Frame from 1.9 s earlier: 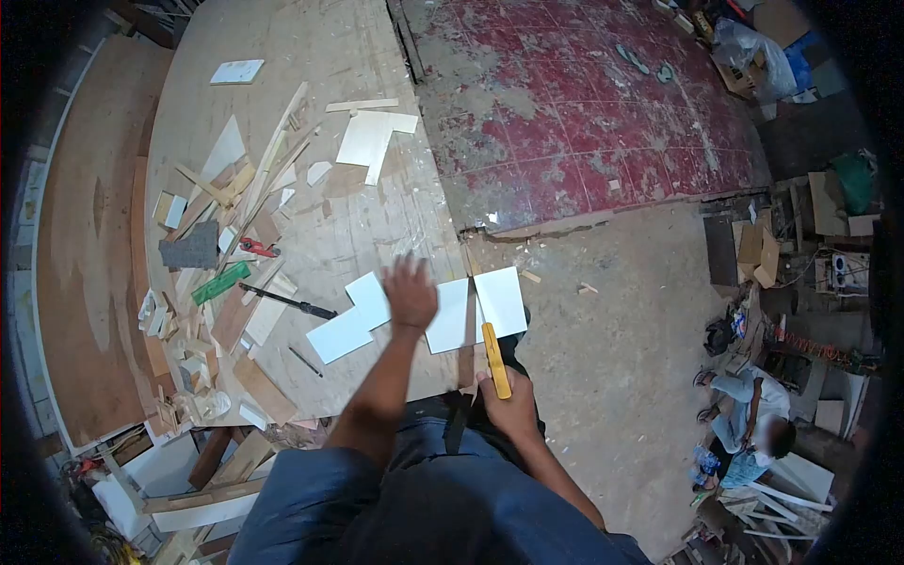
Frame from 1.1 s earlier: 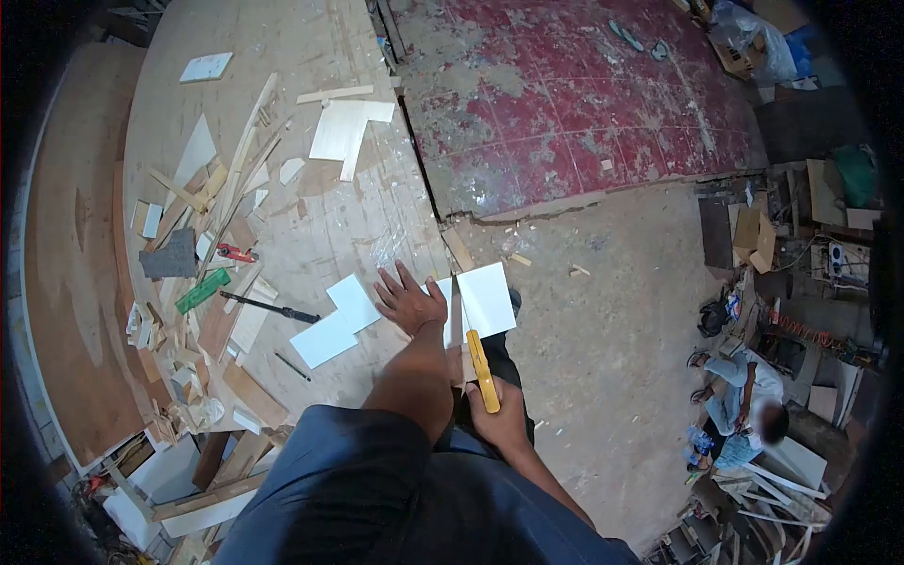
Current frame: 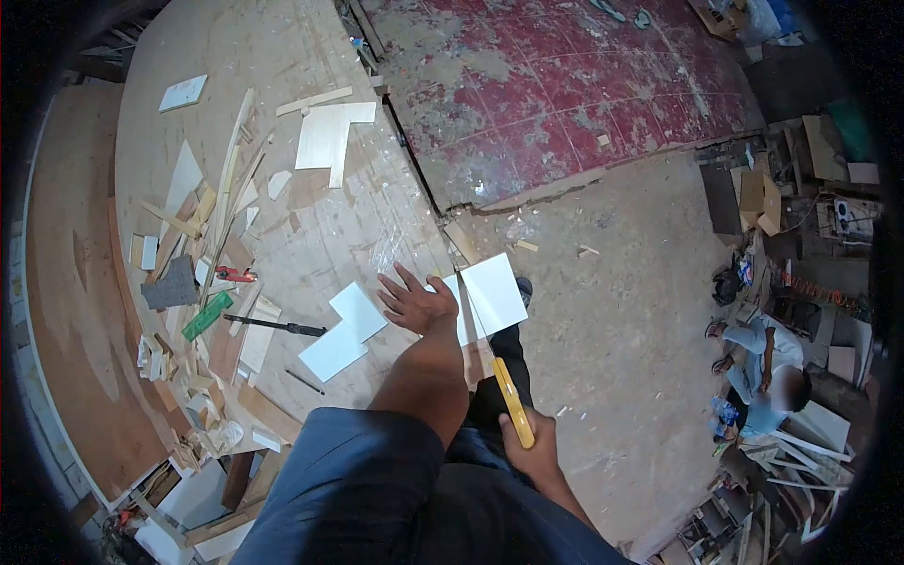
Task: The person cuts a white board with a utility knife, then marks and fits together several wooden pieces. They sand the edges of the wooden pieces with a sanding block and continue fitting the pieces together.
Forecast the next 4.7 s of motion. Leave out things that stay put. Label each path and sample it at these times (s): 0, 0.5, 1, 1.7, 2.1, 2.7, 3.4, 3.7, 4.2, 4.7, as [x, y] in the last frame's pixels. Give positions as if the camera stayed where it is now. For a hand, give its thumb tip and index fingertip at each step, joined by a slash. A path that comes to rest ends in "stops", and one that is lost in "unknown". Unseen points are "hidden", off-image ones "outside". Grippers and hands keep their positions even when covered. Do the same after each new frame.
hand saw with yellow handle: [497, 359] [501, 363] [494, 347] [475, 312] [499, 344] [468, 293] [468, 277] [452, 271] [489, 333] [487, 328]
right hand: [504, 417]/[505, 417] [505, 419]/[510, 427] [500, 402]/[502, 408] [479, 357]/[483, 361] [504, 403]/[506, 411] [473, 335]/[478, 343] [475, 305]/[479, 308] [461, 294]/[469, 298] [506, 389]/[511, 393] [508, 381]/[512, 388]

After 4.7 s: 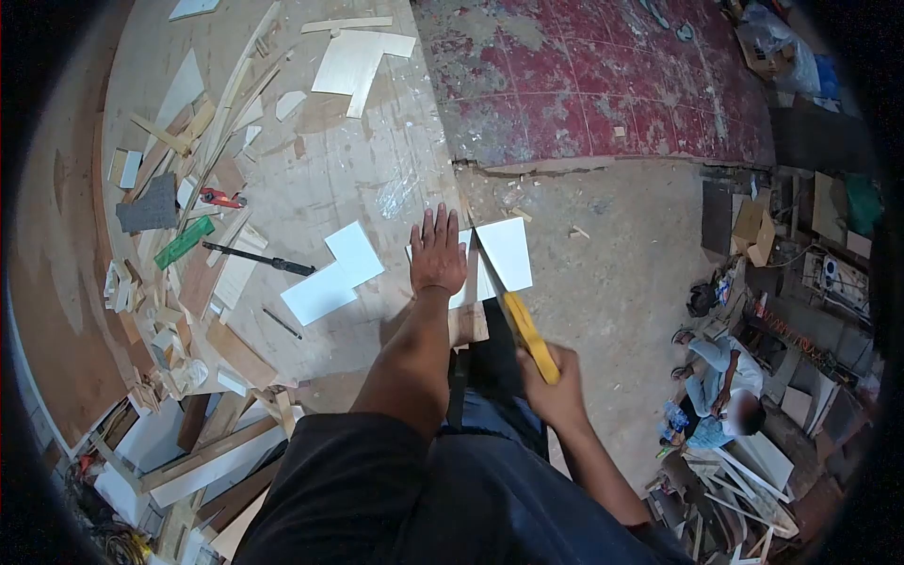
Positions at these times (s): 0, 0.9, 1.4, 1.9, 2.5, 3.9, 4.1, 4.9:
hand saw with yellow handle: [507, 295] [515, 308] [512, 315] [489, 250] [491, 278] [495, 282] [503, 300] [517, 331]
left hand: [461, 244]/[451, 212] [460, 252]/[455, 221] [460, 253]/[458, 221] [458, 248]/[440, 217] [448, 235]/[425, 207] unknown
right hand: [522, 354]/[522, 361] [518, 365]/[521, 375] [516, 372]/[516, 378] [486, 288]/[492, 295] [488, 326]/[498, 339] [501, 321]/[506, 330] [510, 353]/[515, 360] [521, 397]/[527, 405]

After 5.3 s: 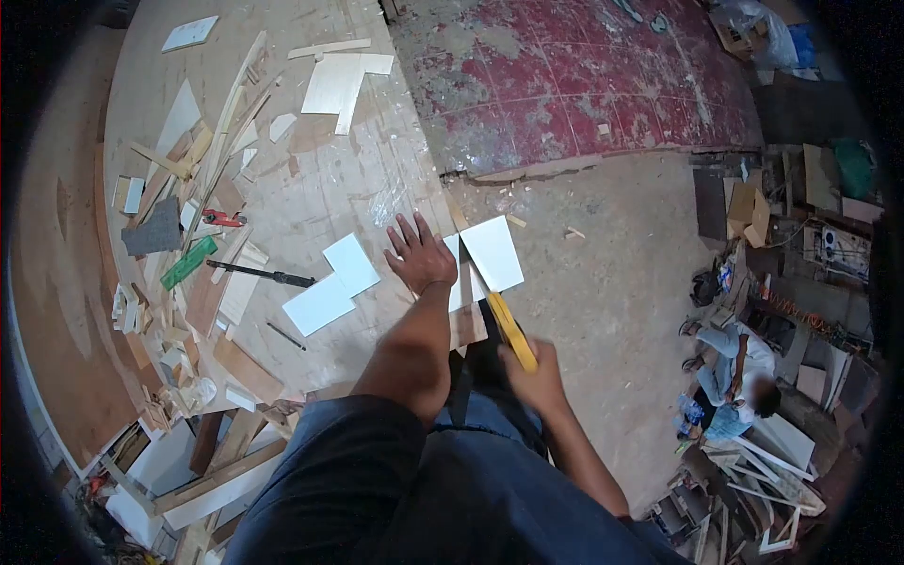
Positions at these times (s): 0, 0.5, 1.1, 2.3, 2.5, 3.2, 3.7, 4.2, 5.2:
hand saw with yellow handle: [493, 297] [501, 310] [487, 285] [504, 315] [473, 256] [477, 269] [469, 257] [500, 307] [481, 273]
right hand: [503, 349]/[510, 357] [514, 373]/[516, 378] [503, 334]/[507, 339] [508, 363]/[511, 363] [479, 289]/[483, 294] [479, 303]/[487, 304] [473, 292]/[480, 297] [514, 367]/[518, 372] [495, 310]/[498, 316]

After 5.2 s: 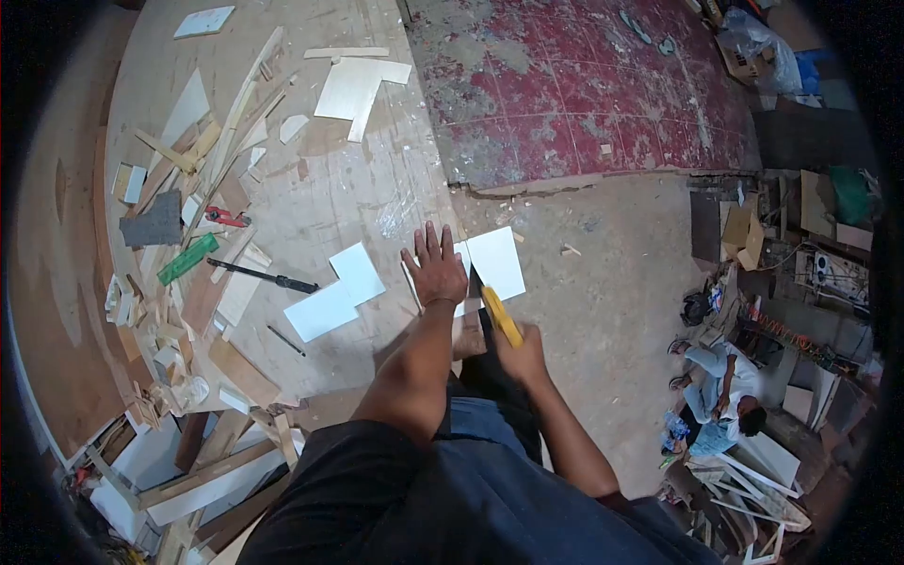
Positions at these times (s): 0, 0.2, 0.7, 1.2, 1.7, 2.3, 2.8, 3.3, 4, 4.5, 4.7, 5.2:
hand saw with yellow handle: [487, 291] [495, 308] [508, 330] [509, 331] [498, 314] [504, 328] [503, 324] [505, 322] [499, 314] [507, 319] [527, 361] [500, 326]
right hand: [500, 328]/[501, 333] [500, 357]/[506, 361] [514, 381]/[517, 386] [520, 390]/[524, 394] [502, 359]/[508, 362] [513, 375]/[517, 378] [508, 372]/[509, 371] [512, 375]/[516, 377] [508, 359]/[511, 363] [517, 366]/[518, 371] [537, 418]/[540, 420] [503, 362]/[508, 367]

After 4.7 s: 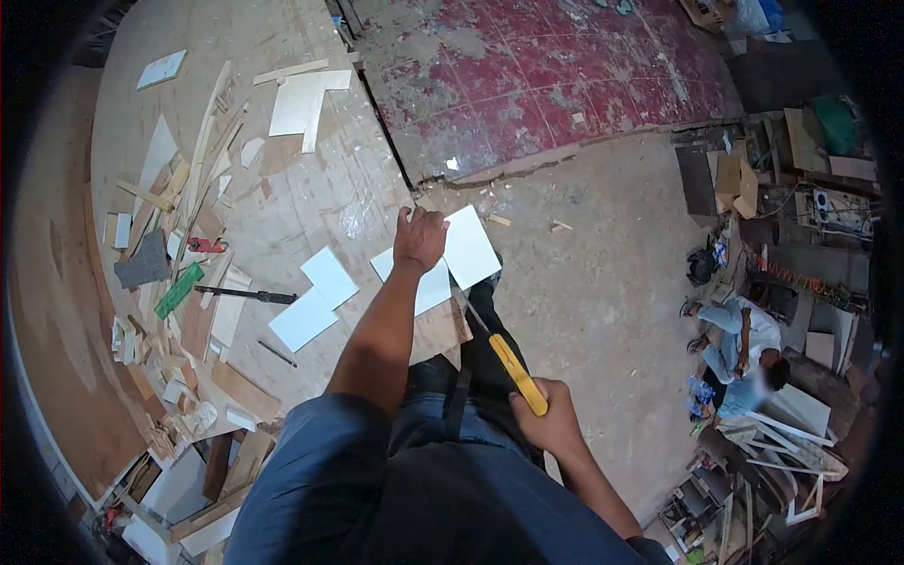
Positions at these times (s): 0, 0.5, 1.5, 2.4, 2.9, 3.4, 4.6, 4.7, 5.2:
hand saw with yellow handle: [494, 338] [468, 307] [602, 394] [620, 310] [581, 262] [432, 243] [261, 303] stops
white rectangular board piece: [470, 247] [470, 247] [464, 231] [486, 262] [411, 276] [285, 340] [188, 460] [184, 456] [175, 489]
left hand: [446, 225]/[439, 224] [447, 229]/[440, 226] [451, 234]/[444, 222] [460, 260]/[451, 253] [372, 298]/[374, 297] [292, 380]/[299, 363] [224, 485]/[208, 465] [228, 480]/[206, 461] [223, 498]/[195, 478]
right hand: [513, 397]/[519, 400] [476, 343]/[485, 348] [595, 388]/[597, 390] [619, 307]/[628, 311] [583, 280]/[589, 277] [471, 318]/[471, 302] [219, 431]/[212, 416] [199, 474]/[191, 458] [197, 502]/[180, 482]

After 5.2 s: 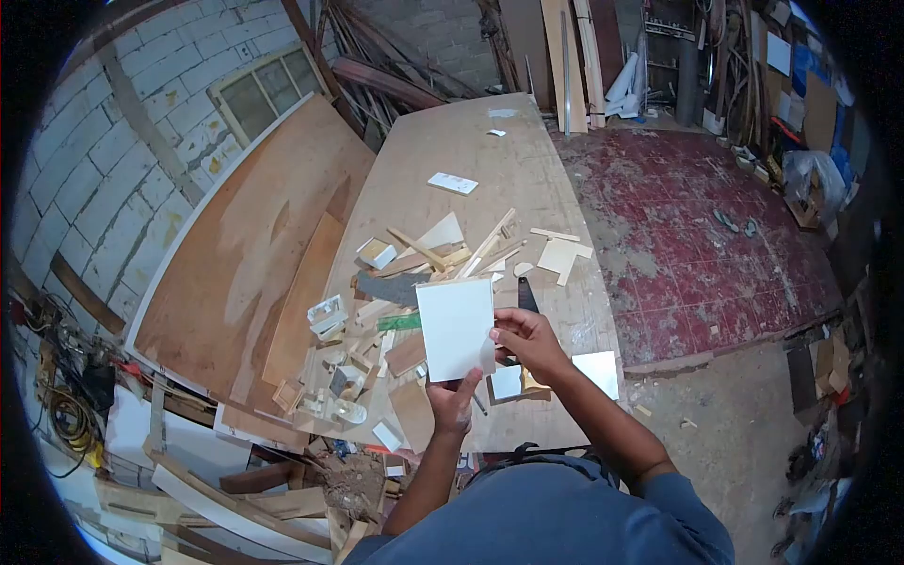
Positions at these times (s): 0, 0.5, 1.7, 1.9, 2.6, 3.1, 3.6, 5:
white rectangular board piece: [456, 329] [457, 345] [506, 374] [529, 363] [533, 374] [522, 378] [516, 370] [379, 434]
white rectangular board piece: [596, 374] [596, 374] [595, 375] [594, 374] [590, 375] [629, 322] [623, 313] [490, 283]
left hand: [478, 368]/[459, 349] [481, 387]/[443, 342] [476, 377]/[515, 361] [511, 371]/[536, 357] [543, 380]/[529, 367] [520, 385]/[522, 375] [510, 375]/[517, 366] [376, 434]/[390, 435]
right hand: [492, 331]/[487, 318] [477, 364]/[482, 343] [586, 380]/[593, 362] [582, 390]/[607, 359] [577, 391]/[603, 347] [658, 301]/[616, 298] [653, 290]/[601, 293] [489, 346]/[469, 329]

